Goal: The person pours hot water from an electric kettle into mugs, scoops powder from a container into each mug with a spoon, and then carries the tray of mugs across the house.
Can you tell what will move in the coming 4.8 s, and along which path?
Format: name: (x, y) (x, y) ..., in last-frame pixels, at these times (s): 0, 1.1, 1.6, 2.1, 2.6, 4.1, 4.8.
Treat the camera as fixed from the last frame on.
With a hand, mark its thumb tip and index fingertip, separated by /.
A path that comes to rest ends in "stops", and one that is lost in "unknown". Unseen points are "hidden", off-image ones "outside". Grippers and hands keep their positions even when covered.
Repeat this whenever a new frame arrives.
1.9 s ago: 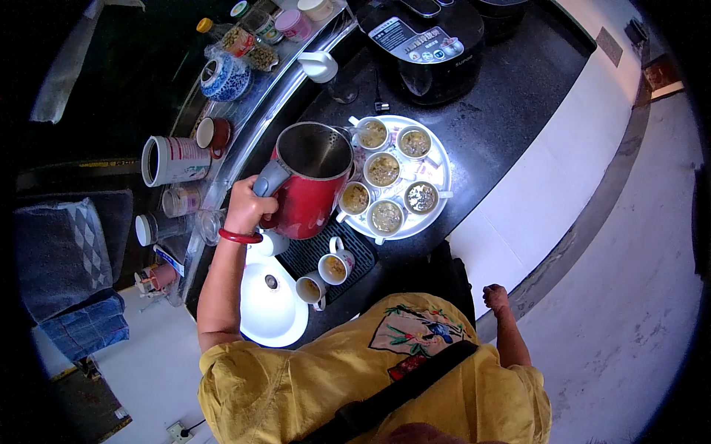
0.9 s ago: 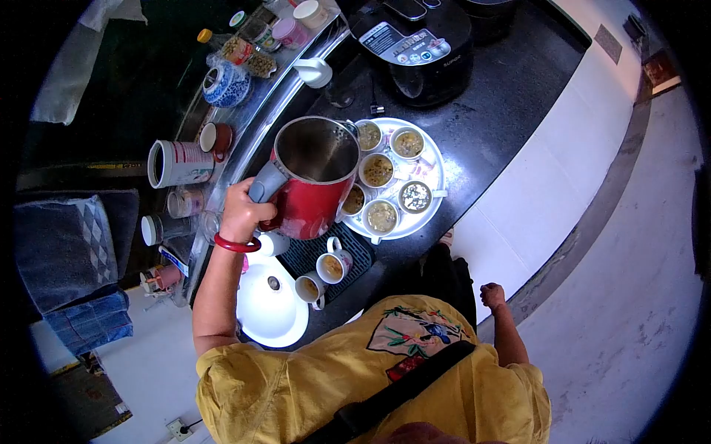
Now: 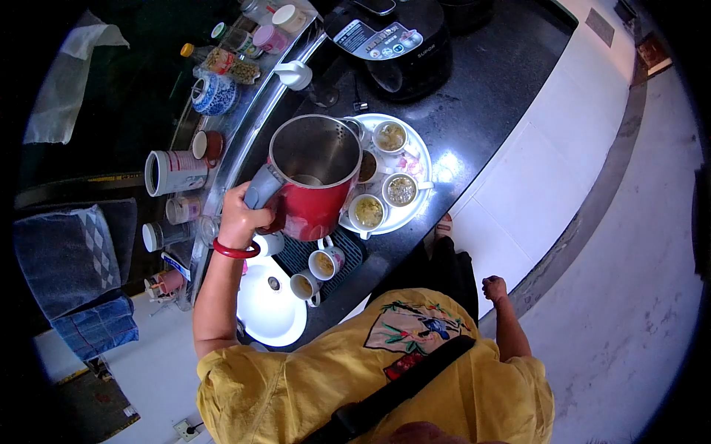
red electric kettle: (310, 178) (288, 216) (302, 221) (320, 224) (297, 224) (231, 281) (270, 339)
left hand: (269, 215)/(269, 202) (255, 252)/(256, 240) (265, 255)/(266, 240) (280, 256)/(280, 240) (254, 263)/(256, 249) (218, 321)/(217, 306) (265, 369)/(262, 362)
right hand: (483, 280)/(483, 283) (476, 279)/(476, 282) (471, 284)/(471, 286) (471, 289)/(470, 292) (469, 287)/(468, 289) (454, 288)/(455, 291) (458, 269)/(460, 274)

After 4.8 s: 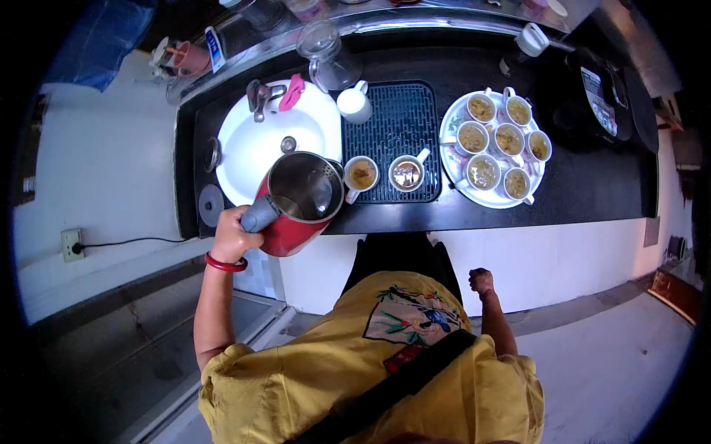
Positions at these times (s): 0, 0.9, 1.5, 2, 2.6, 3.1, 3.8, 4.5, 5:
red electric kettle: (298, 203) (299, 221) (294, 216) (315, 213) (348, 211) (337, 217) (180, 222) (152, 214) (165, 218)
left hand: (259, 236)/(259, 224) (269, 243)/(267, 234) (263, 243)/(264, 233) (279, 237)/(275, 224) (303, 228)/(299, 214) (292, 240)/(291, 226) (192, 252)/(191, 241) (175, 237)/(173, 233) (188, 242)/(186, 240)
right hand: (470, 272)/(467, 277) (464, 282)/(465, 286) (464, 279)/(464, 283) (459, 282)/(459, 285) (463, 286)/(461, 290) (464, 294)/(464, 293) (401, 258)/(403, 258) (209, 164)/(205, 162) (195, 161)/(193, 155)

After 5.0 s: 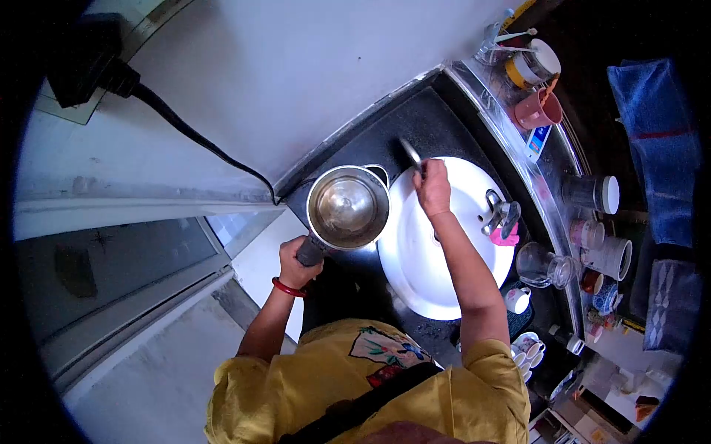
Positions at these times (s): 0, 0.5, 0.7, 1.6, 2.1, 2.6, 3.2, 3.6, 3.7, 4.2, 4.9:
red electric kettle: (345, 210) (345, 211) (343, 213) (359, 224) (359, 227) (359, 227) (359, 227) hidden hidden hidden hidden
gray kettle lid: (412, 155) (430, 193) (365, 213) (352, 211) (352, 211) (352, 211) (352, 211) hidden hidden hidden hidden
clear powder jar with pink label: (587, 234) (587, 234) (587, 234) (587, 234) (587, 234) (587, 234) (589, 233) (587, 234) (588, 230) (568, 369) outside
clear round jar lid: (597, 235) (597, 235) (597, 235) (597, 235) (597, 235) (597, 235) (596, 236) (596, 236) (596, 232) (578, 374) outside
left hand: (321, 255)/(319, 248) (322, 258)/(319, 246) (323, 257)/(321, 245) (316, 249)/(307, 226) (331, 265)/(324, 265) (505, 318)/(502, 303) (577, 236)/(582, 209) (580, 232)/(584, 210) (580, 228)/(584, 206) (556, 367)/(570, 344) outside
right hand: (418, 173)/(424, 165) (464, 219)/(453, 211) (415, 228)/(408, 221) (402, 298)/(396, 302) (417, 377)/(414, 376) (415, 398)/(413, 397) (430, 403)/(426, 402) (429, 395)/(424, 394) (436, 397)/(430, 396) (406, 401)/(401, 401) (466, 436)/(464, 435)

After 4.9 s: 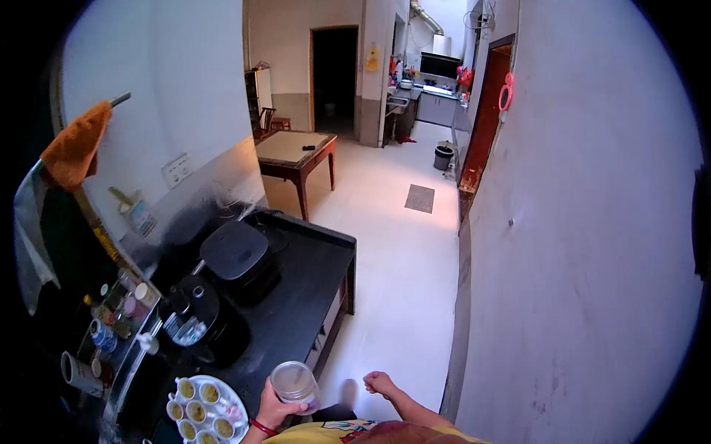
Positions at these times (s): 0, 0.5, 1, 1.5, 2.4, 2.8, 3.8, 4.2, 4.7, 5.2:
clear powder jar with pink label: (295, 388) (367, 234) (411, 169) (398, 135) (409, 108) (410, 99) (408, 94) stops
clear round jar lid: (292, 381) (365, 229) (411, 165) (397, 132) (408, 107) (410, 98) (407, 92) stops
left hand: (306, 404)/(287, 374) (370, 254)/(357, 235) (413, 182)/(403, 175) (400, 142)/(392, 140) (410, 112)/(405, 112) (412, 103)/(407, 102) (410, 96)/(405, 97) stops
right hand: (365, 379)/(365, 381) (448, 356)/(450, 359) (446, 279)/(448, 283) (426, 207)/(428, 211) (423, 145)/(423, 147) (438, 158)/(440, 160) (409, 98)/(408, 99) (399, 90)/(398, 89) stops

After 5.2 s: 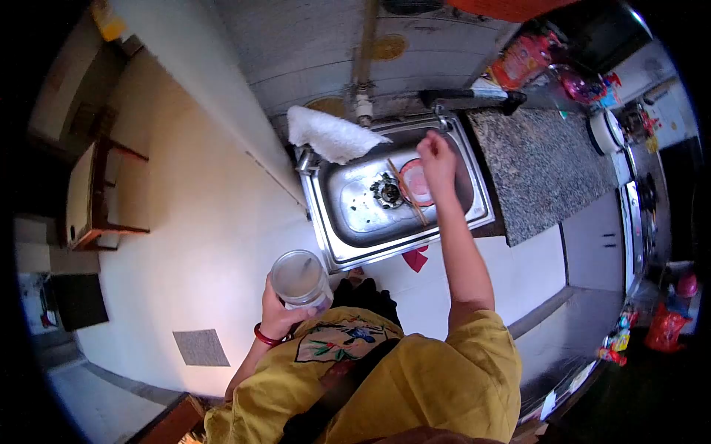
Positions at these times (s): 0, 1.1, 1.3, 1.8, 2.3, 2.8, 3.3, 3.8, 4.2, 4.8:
clear powder jar with pink label: (301, 283) (163, 368) (151, 373) (114, 350) (102, 351) (83, 337) (80, 346) (77, 363) (73, 361) (70, 364)
clear round jar lid: (297, 275) (158, 364) (149, 370) (108, 346) (98, 348) (79, 334) (71, 345) (67, 357) (70, 344) (65, 332)
left hand: (313, 309)/(291, 267) (156, 369)/(153, 355) (143, 368)/(142, 356) (114, 357)/(110, 344) (102, 358)/(98, 347) (82, 342)/(80, 334) (81, 353)/(79, 346) (79, 369)/(76, 363) (75, 367)/(73, 360) (71, 369)/(70, 362)
right hand: (419, 147)/(421, 138) (151, 381)/(135, 374) (144, 380)/(135, 380) (99, 353)/(93, 349) (90, 346)/(88, 357) (73, 335)/(72, 340) (68, 344)/(69, 348) (66, 359)/(66, 360) (68, 348)/(68, 344) (65, 336)/(63, 331)

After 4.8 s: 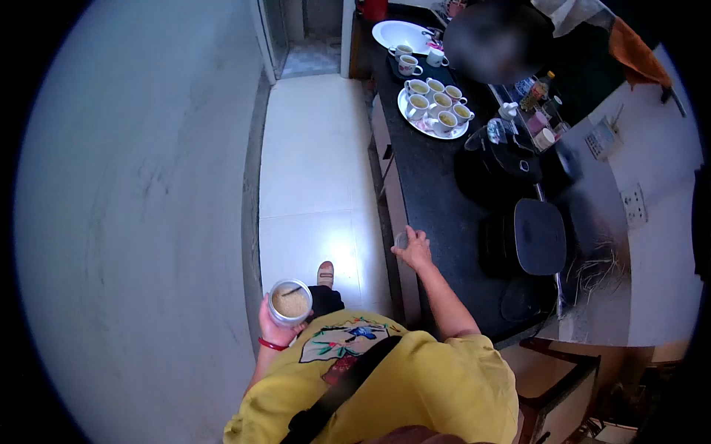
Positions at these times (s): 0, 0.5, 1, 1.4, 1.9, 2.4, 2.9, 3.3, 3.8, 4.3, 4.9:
clear powder jar with pink label: (290, 303) (327, 147) (374, 90) (369, 78) (366, 66) (374, 67) (394, 79) (396, 85) (397, 81) (398, 77) (395, 75)
clear round jar lid: (402, 241) (420, 178) (431, 171) stops
small dark spoon: (291, 291) (333, 140) (382, 88) (384, 57) (382, 54) (386, 70) (411, 83) (429, 94) (412, 79) (412, 83) (429, 75)
left hand: (266, 294)/(296, 290) (311, 127)/(334, 137) (362, 76)/(378, 86) (362, 66)/(374, 74) (361, 54)/(371, 64) (372, 53)/(377, 64) (390, 66)/(397, 77) (392, 71)/(397, 83) (394, 68)/(399, 78) (395, 64)/(400, 75) (388, 63)/(394, 73)
right hand: (394, 251)/(409, 227) (414, 178)/(430, 164) (408, 86)/(408, 83) (391, 62)/(394, 60) (392, 59)/(395, 58) (391, 75)/(392, 73) (415, 90)/(418, 88) (432, 101)/(433, 100) (418, 87)/(420, 84) (415, 88)/(418, 88) (432, 81)/(432, 80)

